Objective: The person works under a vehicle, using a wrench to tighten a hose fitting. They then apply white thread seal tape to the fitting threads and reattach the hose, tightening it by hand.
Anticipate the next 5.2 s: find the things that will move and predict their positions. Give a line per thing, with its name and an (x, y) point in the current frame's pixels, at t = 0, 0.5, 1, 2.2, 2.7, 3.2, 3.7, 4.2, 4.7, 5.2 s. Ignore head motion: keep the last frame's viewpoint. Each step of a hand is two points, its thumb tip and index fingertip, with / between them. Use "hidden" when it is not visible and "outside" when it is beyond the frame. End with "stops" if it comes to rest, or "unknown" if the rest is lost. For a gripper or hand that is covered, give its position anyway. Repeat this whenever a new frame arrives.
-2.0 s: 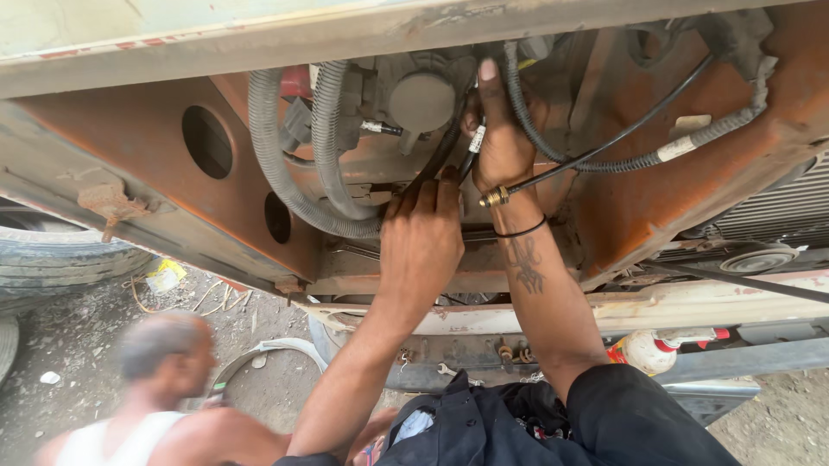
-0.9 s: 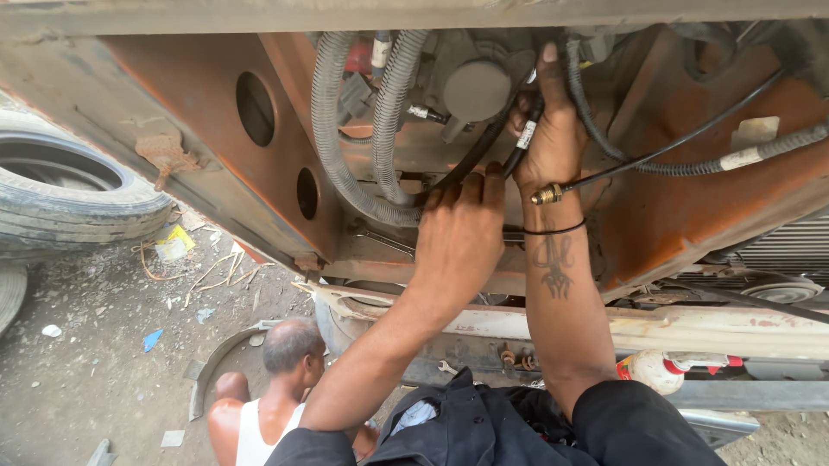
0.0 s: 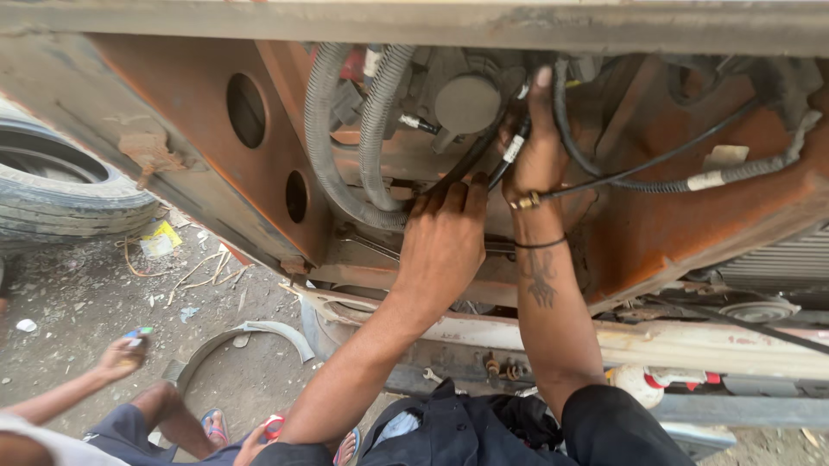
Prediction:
black hose with grey corrugated sleeve and metal end fitting: (369, 215) (368, 220) (368, 228) (326, 298) (326, 295) (314, 309) (299, 294) (252, 328) (294, 304) (346, 297)
left hand: (463, 215)/(473, 178) (463, 215)/(470, 175) (464, 230)/(472, 203) (513, 370)/(524, 340) (497, 374)/(523, 344) (495, 380)/(509, 346) (354, 352)/(381, 320) (272, 388)/(308, 378) (252, 389)/(307, 390) (281, 397)/(322, 379)
right hand: (544, 75)/(524, 105) (527, 78)/(514, 106) (550, 141)/(544, 134) (536, 376)/(561, 332) (525, 373)/(545, 336) (522, 375)/(535, 343) (431, 371)/(452, 345) (377, 414)/(331, 379) (381, 384)/(363, 368) (388, 407)/(376, 396)

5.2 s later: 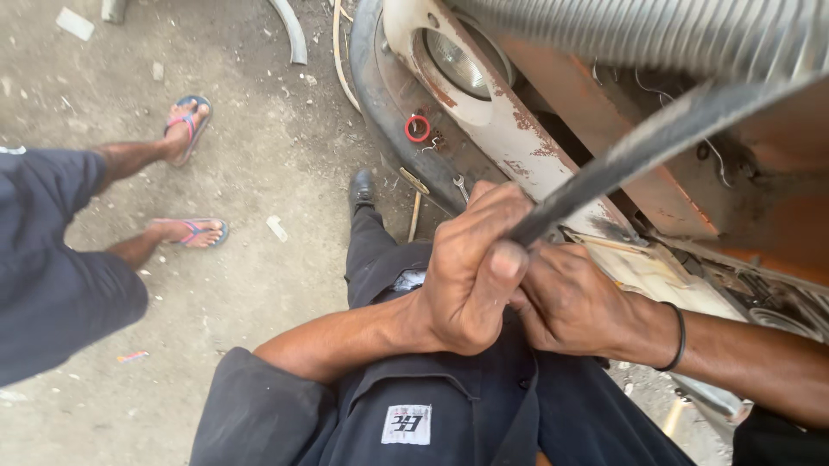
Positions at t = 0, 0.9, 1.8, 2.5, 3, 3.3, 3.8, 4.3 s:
black hose with grey corrugated sleeve and metal end fitting: (635, 153) outside outside outside (677, 55) outside outside outside
large open-ended steel wrench: (644, 118) (656, 115) (673, 121) (673, 121) (673, 121) hidden hidden hidden
left hand: (517, 257)/(529, 245) (515, 148)/(522, 186) (506, 149)/(528, 195) (519, 153)/(538, 194) (800, 357)/(812, 313) outside outside outside
right hand: (508, 292)/(506, 273) (683, 156)/(688, 155) (596, 245)/(614, 235) (531, 257)/(568, 256) outside outside outside outside

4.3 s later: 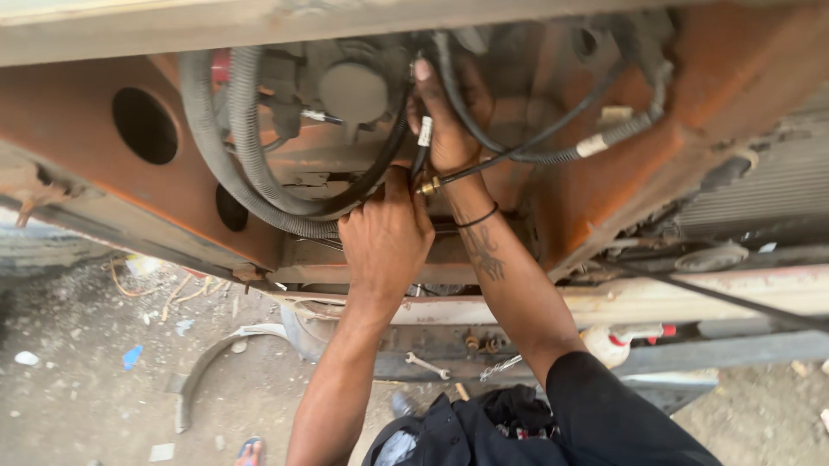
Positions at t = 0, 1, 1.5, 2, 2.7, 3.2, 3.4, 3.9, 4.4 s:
black hose with grey corrugated sleeve and metal end fitting: (304, 227) (303, 234) (312, 236) (309, 238) (327, 240) (317, 243) (312, 241) (309, 236) (308, 231)
left hand: (415, 185)/(400, 168) (392, 179)/(365, 168) (412, 186)/(388, 189) (420, 210)/(397, 203) (404, 182)/(395, 187) (404, 195)/(386, 176) (399, 194)/(380, 168) (393, 188)/(380, 178) (391, 185)/(383, 181)
right hand: (420, 67)/(422, 63) (429, 93)/(440, 61) (426, 76)/(442, 35) (432, 90)/(448, 48) (440, 88)/(435, 47) (448, 66)/(422, 36) (460, 51)/(422, 32) (451, 26)/(419, 45) (439, 29)/(429, 60)

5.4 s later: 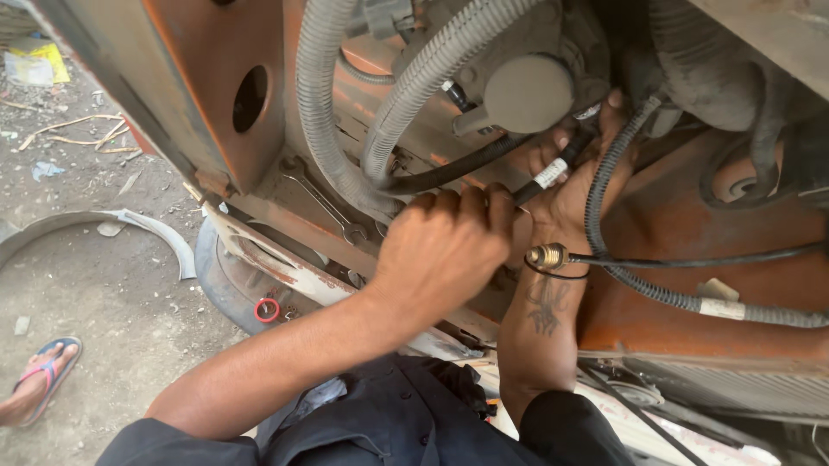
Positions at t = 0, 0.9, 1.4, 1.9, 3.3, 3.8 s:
black hose with grey corrugated sleeve and metal end fitting: (363, 197) (360, 182) (353, 183) (366, 191) (351, 163) (339, 134)
left hand: (475, 219)/(473, 195) (468, 225)/(472, 193) (473, 222)/(472, 186) (480, 227)/(478, 196) (461, 214)/(477, 173) (454, 198)/(478, 154)
right hand: (620, 103)/(591, 135) (600, 114)/(568, 153) (603, 98)/(570, 126) (597, 113)/(573, 140) (591, 126)/(565, 138) (596, 125)/(563, 129)

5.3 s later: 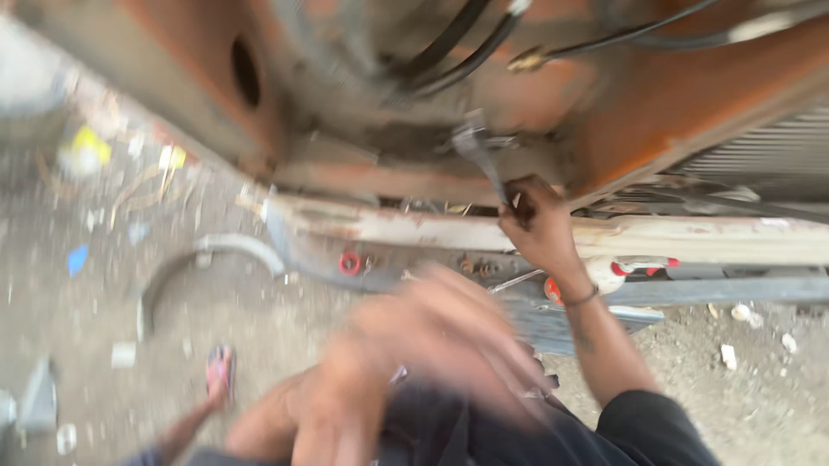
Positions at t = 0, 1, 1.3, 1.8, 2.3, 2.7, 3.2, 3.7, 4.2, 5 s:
black hose with grey corrugated sleeve and metal end fitting: (382, 93) hidden hidden hidden (365, 112) (354, 110) (354, 103) (345, 109) (344, 106) (350, 109)
large open-ended steel wrench: (492, 175) (501, 257) (503, 270) (578, 212) (602, 78) (639, 15) outside (534, 92) (693, 19) (581, 55)
left hand: (432, 332)/(458, 311) outside/(591, 451) outside/(617, 448) (514, 308)/(529, 286) (457, 99)/(474, 101) (457, 84)/(476, 52) (454, 83)/(474, 57) (450, 89)/(469, 60) (450, 91)/(470, 67) (460, 93)/(475, 68)
right hand: (504, 206)/(506, 189) (481, 270)/(486, 252) (511, 264)/(502, 259) (629, 268)/(635, 244) (577, 115)/(613, 97) outside outside (490, 143)/(518, 145) (622, 64)/(625, 40) (554, 93)/(587, 87)

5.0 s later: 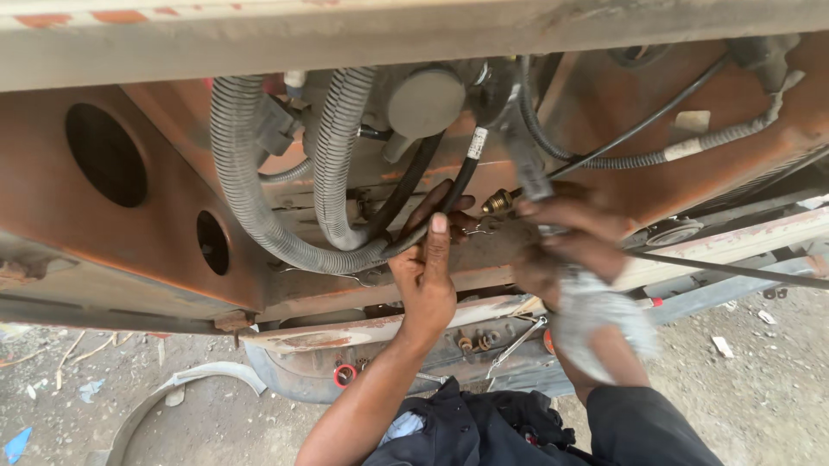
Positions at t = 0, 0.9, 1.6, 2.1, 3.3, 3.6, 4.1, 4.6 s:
black hose with grey corrugated sleeve and metal end fitting: (347, 261) (346, 267) (350, 265) (330, 263) (354, 254) (354, 256) (360, 253) (358, 250)
large open-ended steel wrench: (547, 207) (621, 121) (631, 159) (534, 266) (609, 141) (634, 200) (494, 199) (619, 78)
left hand: (442, 223)/(448, 192) (441, 225)/(450, 196) (443, 225)/(452, 200) (436, 225)/(434, 278) (441, 219)/(451, 200) (439, 220)/(452, 196) (445, 218)/(453, 192) (442, 215)/(447, 186)
right hand: (532, 244)/(558, 229) (650, 133)/(649, 96) (644, 177)/(656, 131) (494, 305)/(499, 269) (653, 144)/(663, 113) (654, 263)/(599, 219) (467, 240)/(488, 226) (661, 60)/(609, 88)

